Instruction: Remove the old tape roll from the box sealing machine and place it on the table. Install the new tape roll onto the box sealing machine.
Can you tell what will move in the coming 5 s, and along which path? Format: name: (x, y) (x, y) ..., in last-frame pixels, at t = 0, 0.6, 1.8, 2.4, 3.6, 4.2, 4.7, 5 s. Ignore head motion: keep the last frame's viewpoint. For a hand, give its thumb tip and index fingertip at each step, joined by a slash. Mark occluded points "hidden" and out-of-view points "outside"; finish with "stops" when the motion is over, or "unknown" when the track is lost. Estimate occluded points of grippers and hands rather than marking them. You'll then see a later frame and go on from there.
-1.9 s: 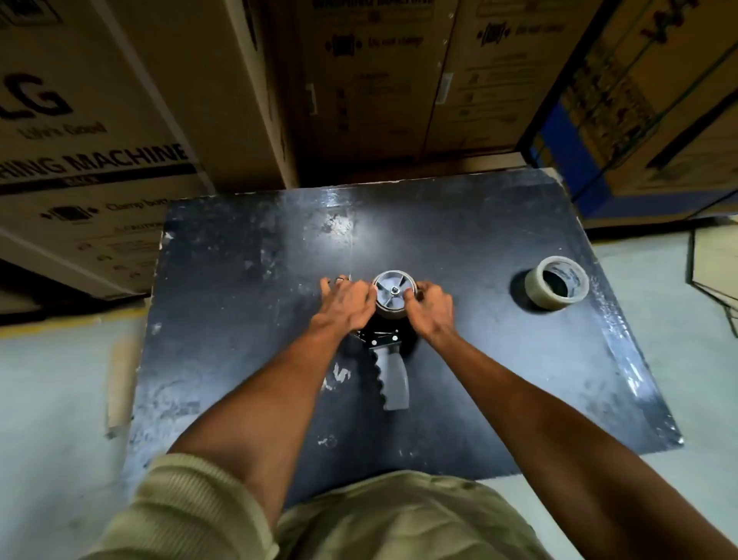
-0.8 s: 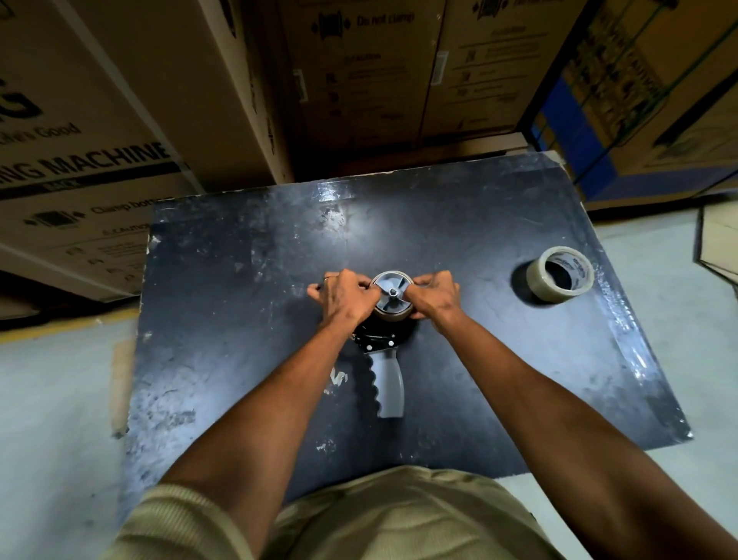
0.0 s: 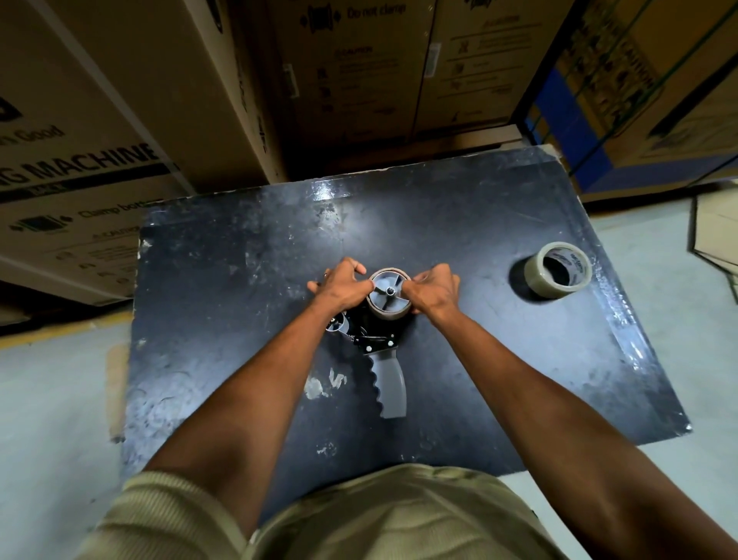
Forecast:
empty tape roll with red inner core: (390, 292) (388, 288) (394, 288) (453, 314) (573, 364) stops
left hand: (369, 283)/(364, 273) (366, 286)/(361, 275) (375, 287)/(372, 294) (355, 293)/(350, 278) (325, 343)/(316, 321) (336, 360)/(337, 331) (335, 347)/(343, 332) (339, 337)/(341, 332)
right hand: (403, 288)/(408, 291) (414, 289)/(418, 293) (415, 291)/(424, 296) (476, 315)/(481, 318) (601, 375)/(622, 378) (403, 366)/(411, 348) (361, 373)/(384, 336) (360, 369)/(388, 341)

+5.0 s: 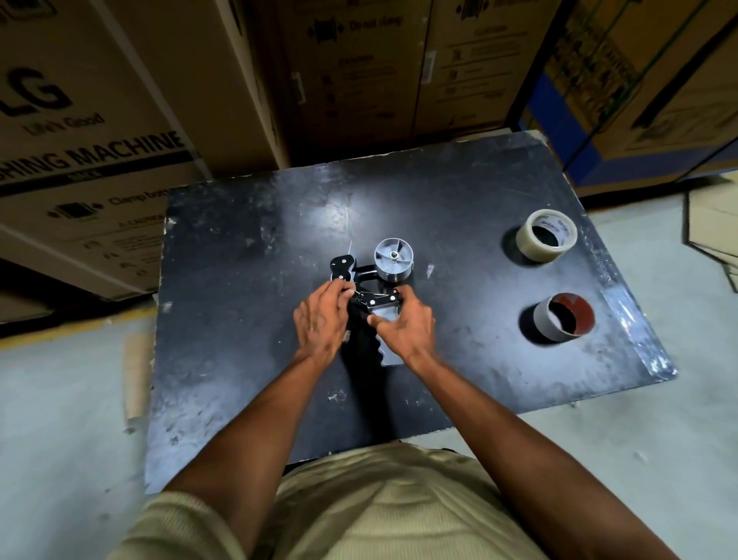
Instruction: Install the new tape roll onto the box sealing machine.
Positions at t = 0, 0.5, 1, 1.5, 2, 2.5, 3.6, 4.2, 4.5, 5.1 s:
full roll of clear packing tape: (547, 236) (547, 236) (547, 236) (547, 232) (510, 230) (407, 217) (386, 231) (389, 241) (389, 239) (388, 233)
left hand: (348, 288)/(349, 286) (347, 291)/(346, 292) (340, 284)/(342, 288) (363, 244)/(362, 255) (369, 236)/(370, 246) (390, 246)/(362, 197) (362, 239)/(365, 238) (359, 247)/(364, 249) (359, 245)/(363, 247) (359, 230)/(360, 236)
right hand: (367, 319)/(392, 296) (368, 312)/(391, 312) (369, 306)/(394, 310) (525, 250)/(547, 238) (504, 257)/(507, 237) (408, 231)/(403, 217) (383, 248)/(380, 223) (386, 260)/(379, 227) (392, 260)/(382, 226) (392, 258)/(383, 220)

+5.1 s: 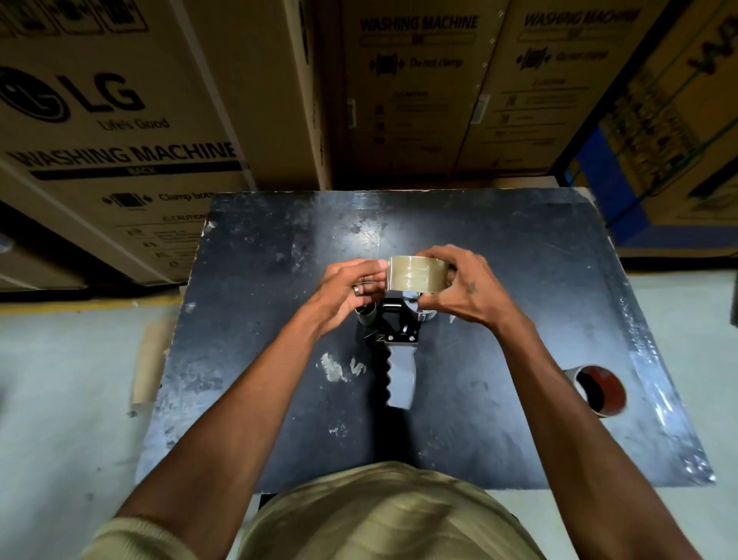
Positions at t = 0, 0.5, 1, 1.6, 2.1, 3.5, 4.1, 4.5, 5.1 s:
full roll of clear packing tape: (417, 274) (424, 278) (415, 278) (426, 284) (436, 282) (422, 289) stops
left hand: (389, 269)/(390, 273) (402, 278)/(395, 274) (396, 275)/(392, 268) (411, 284)/(410, 275) (398, 287)/(395, 278) (381, 312)/(384, 306) (379, 312)/(382, 305) (381, 313)/(382, 305) (378, 281)/(379, 280)
right hand: (418, 303)/(415, 262) (423, 303)/(421, 264) (417, 269)/(424, 283) (453, 285)/(440, 286) (460, 270)/(450, 256) (416, 320)/(431, 262) (408, 326)/(424, 263) (408, 322)/(424, 261) (413, 322)/(427, 259)

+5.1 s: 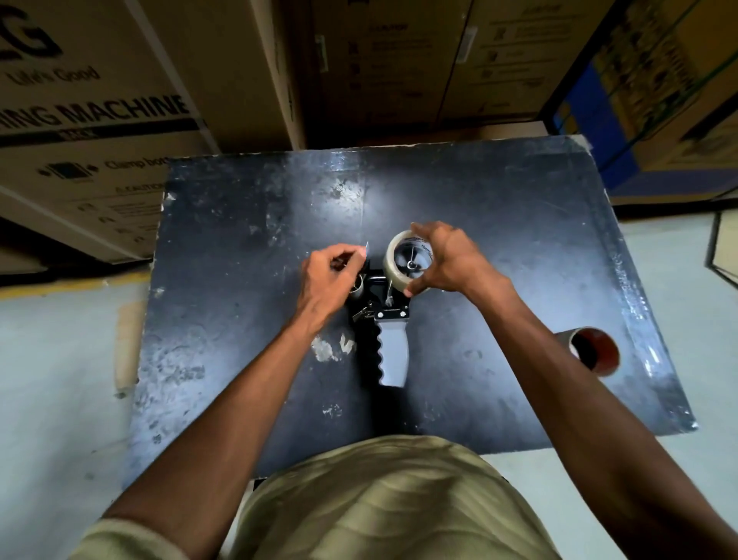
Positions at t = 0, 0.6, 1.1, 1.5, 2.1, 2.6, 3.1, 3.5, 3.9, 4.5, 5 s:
left hand: (364, 254)/(365, 253) (405, 240)/(397, 242) (398, 243)/(388, 245) (388, 252)/(385, 251) (396, 250)/(390, 247) (396, 249)/(392, 248) (395, 252)/(396, 251) (394, 249)/(390, 247) (395, 250)/(385, 251) (397, 256)/(385, 257) (389, 252)/(379, 245)
right hand: (404, 296)/(416, 226) (433, 253)/(423, 244) (433, 251)/(426, 255) (428, 251)/(424, 250) (432, 254)/(427, 253) (431, 258)/(423, 268) stops

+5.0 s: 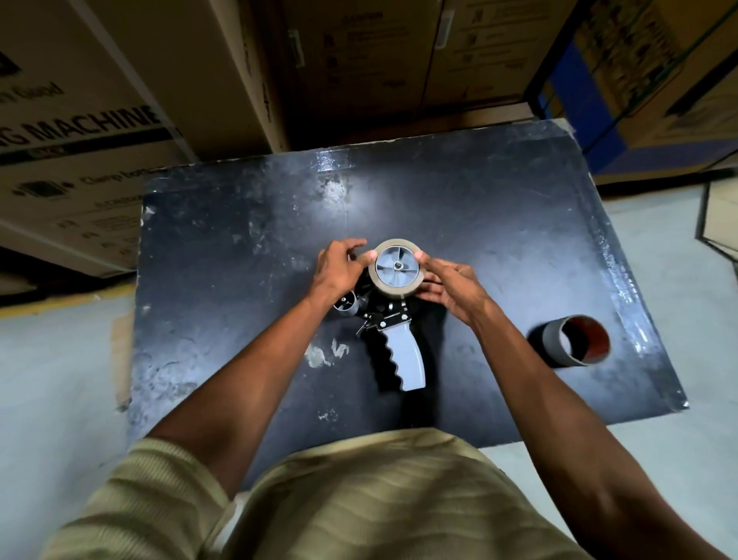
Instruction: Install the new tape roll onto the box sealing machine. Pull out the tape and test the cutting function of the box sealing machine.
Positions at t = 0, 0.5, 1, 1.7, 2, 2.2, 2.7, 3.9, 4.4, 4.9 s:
tape dispenser gun with grey handle: (390, 315) (389, 316) (390, 317) (388, 313) (384, 313) (384, 312) (384, 311) (380, 310) (376, 319) (370, 320)
full roll of clear packing tape: (397, 268) (397, 268) (398, 270) (395, 270) (391, 269) (391, 269) (390, 269) (389, 268) (384, 273) (374, 272)
left hand: (374, 254)/(365, 246) (377, 302)/(364, 288) (367, 296)/(357, 294) (364, 310)/(358, 307) (358, 308)/(352, 307) (355, 313)/(351, 312) (348, 318)/(345, 317) (318, 331)/(313, 330) (318, 331)/(317, 328) (311, 335)/(308, 333)
right hand: (415, 258)/(411, 266) (418, 259)/(412, 266) (423, 280)/(416, 291) (379, 351)/(408, 303) (375, 347)/(410, 297) (373, 346)/(412, 299) (371, 347)/(406, 303) (372, 347)/(402, 307) (355, 341)/(373, 302) (353, 339)/(372, 319)

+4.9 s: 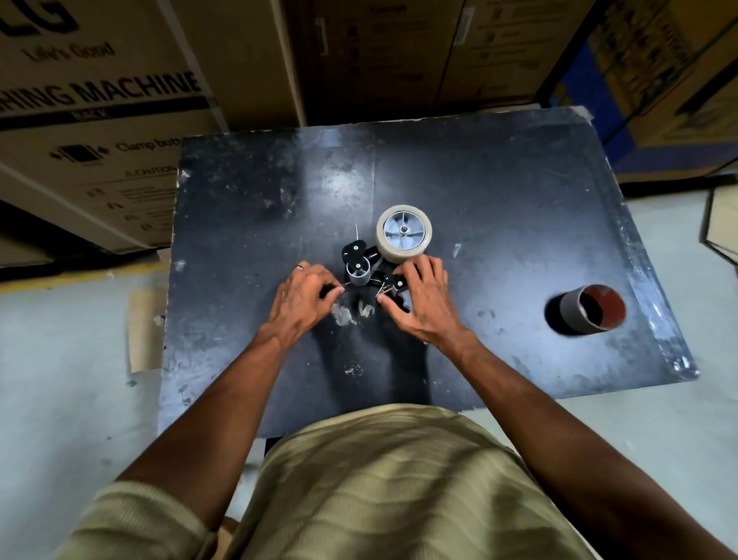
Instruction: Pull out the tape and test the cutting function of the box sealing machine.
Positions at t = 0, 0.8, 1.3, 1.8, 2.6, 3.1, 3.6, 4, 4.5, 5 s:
tape dispenser gun with grey handle: (398, 279) (401, 278) (401, 278) (402, 278) (404, 276) (431, 282) (464, 271) (480, 240) (467, 277) (472, 327)
full roll of clear packing tape: (404, 233) (415, 235) (414, 234) (413, 235) (411, 245) (441, 253) (488, 229) (504, 189) (478, 237) (487, 286)
left hand: (340, 293)/(337, 292) (340, 283)/(338, 282) (341, 286)/(338, 284) (344, 286)/(344, 291) (333, 285)/(348, 285) (362, 298)/(363, 291) (390, 280)/(402, 258) (400, 257)/(416, 213) (406, 282)/(419, 246) (417, 328)/(428, 291)
right hand: (381, 296)/(399, 279) (371, 282)/(403, 282) (380, 279)/(402, 276) (391, 300)/(427, 272) (394, 302)/(393, 310) (419, 307)/(420, 316) (449, 300)/(453, 304) (461, 269)/(466, 280) (458, 306)/(465, 319) (460, 353)/(466, 367)

